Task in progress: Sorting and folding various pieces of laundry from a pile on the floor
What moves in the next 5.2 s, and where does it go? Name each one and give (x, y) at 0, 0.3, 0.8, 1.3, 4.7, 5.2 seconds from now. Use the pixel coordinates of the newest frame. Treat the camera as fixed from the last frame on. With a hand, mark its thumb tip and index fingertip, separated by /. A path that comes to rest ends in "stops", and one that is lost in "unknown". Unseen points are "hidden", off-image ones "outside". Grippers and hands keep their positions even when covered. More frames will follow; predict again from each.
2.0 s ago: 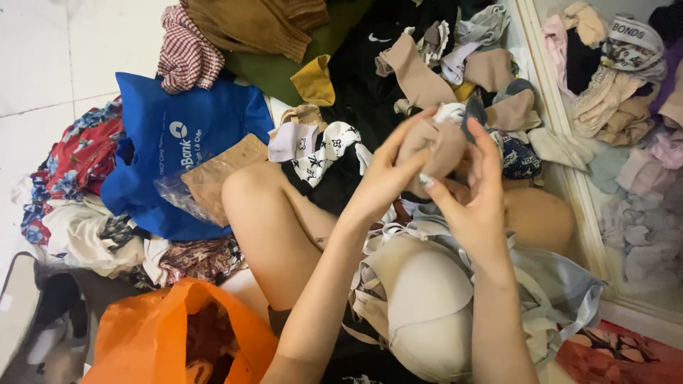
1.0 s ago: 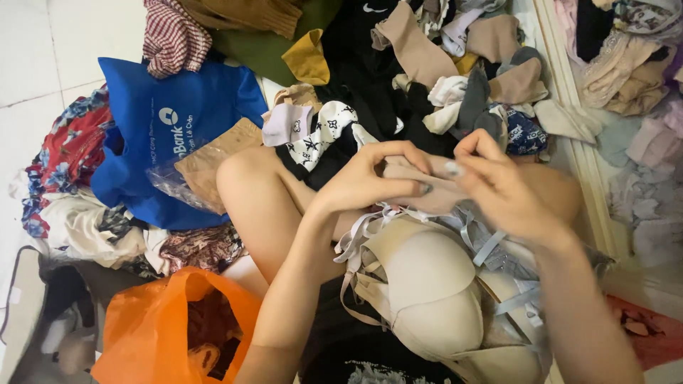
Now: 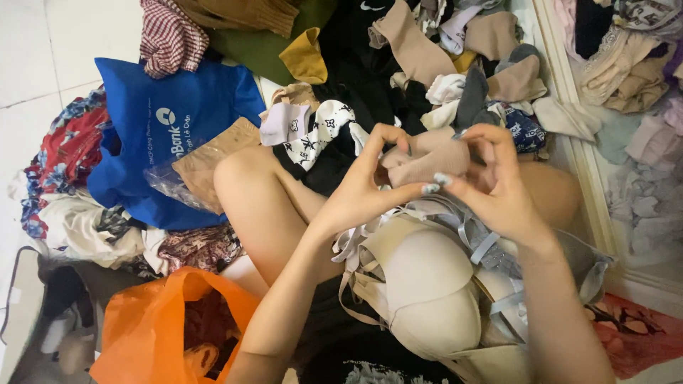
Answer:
folded beige socks: (429, 160) (431, 166) (469, 180) (471, 185) hidden hidden
white sock with cartoon print: (443, 100) (443, 100) (443, 100) (443, 100) (434, 120) (486, 139)
dark gray sock: (473, 98) (473, 98) (473, 98) (473, 98) (456, 111) hidden
left hand: (425, 193)/(410, 150) (430, 192)/(407, 135) (423, 175)/(432, 157) (428, 205)/(437, 184) unknown
right hand: (446, 184)/(466, 138) (452, 191)/(455, 161) (481, 190)/(482, 160) (461, 209)/(464, 180) (444, 127)/(451, 106) (506, 152)/(500, 127)

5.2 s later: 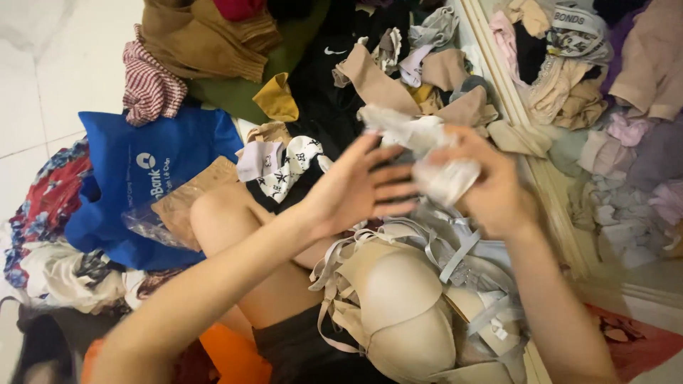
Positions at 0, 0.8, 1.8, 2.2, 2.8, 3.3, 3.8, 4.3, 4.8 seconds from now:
white sock with cartoon print: (427, 155) (425, 158) (492, 82) (467, 101) (433, 126) stops
white sock with black pattern: (291, 165) (291, 165) (286, 174) (277, 172) (277, 169) (281, 164) (280, 155) (275, 166) (274, 164)
long beige sock: (376, 83) (376, 83) (376, 83) (363, 79) (419, 105) (416, 109) (412, 114) hidden hidden
brown sock with white frill: (386, 51) (386, 51) (386, 51) (386, 51) (386, 51) (386, 51) (373, 88) (371, 99) (372, 97)
left hand: (372, 137)/(404, 150) (358, 195)/(369, 163) (289, 149)/(295, 146) (292, 150)/(295, 155) stops
right hand: (449, 166)/(442, 144) (437, 172)/(432, 140) (492, 92)/(510, 62) (385, 116)/(378, 99) (436, 133)/(442, 124) (385, 89)/(389, 56) (365, 114)/(373, 120) (378, 116)/(378, 109) (374, 91)/(384, 90)

